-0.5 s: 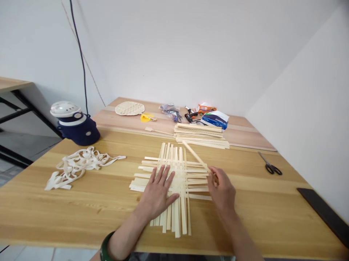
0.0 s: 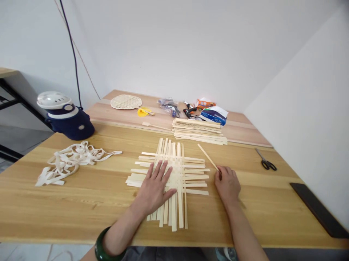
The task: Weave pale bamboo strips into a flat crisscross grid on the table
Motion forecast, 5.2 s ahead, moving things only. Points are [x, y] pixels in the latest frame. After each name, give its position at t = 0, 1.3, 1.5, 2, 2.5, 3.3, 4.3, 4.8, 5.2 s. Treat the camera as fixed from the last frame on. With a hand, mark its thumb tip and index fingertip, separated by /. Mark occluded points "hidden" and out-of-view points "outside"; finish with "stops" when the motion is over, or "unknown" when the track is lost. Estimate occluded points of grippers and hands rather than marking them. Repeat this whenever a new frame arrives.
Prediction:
single pale bamboo strip: [218, 170] [220, 171] [220, 171] [221, 173] stops
left hand: [176, 189]/[172, 167] [175, 189]/[172, 168] [175, 188]/[172, 168] [170, 180]/[169, 164] [153, 183]/[154, 168] [151, 185]/[157, 173] [175, 191]/[181, 173] stops
right hand: [219, 171]/[216, 168] [222, 171]/[218, 170] [221, 171]/[218, 171] [221, 170]/[219, 166] [184, 187]/[180, 176] [185, 186]/[179, 179] [189, 191]/[183, 181] [188, 188]/[183, 180] [189, 187]/[184, 178]

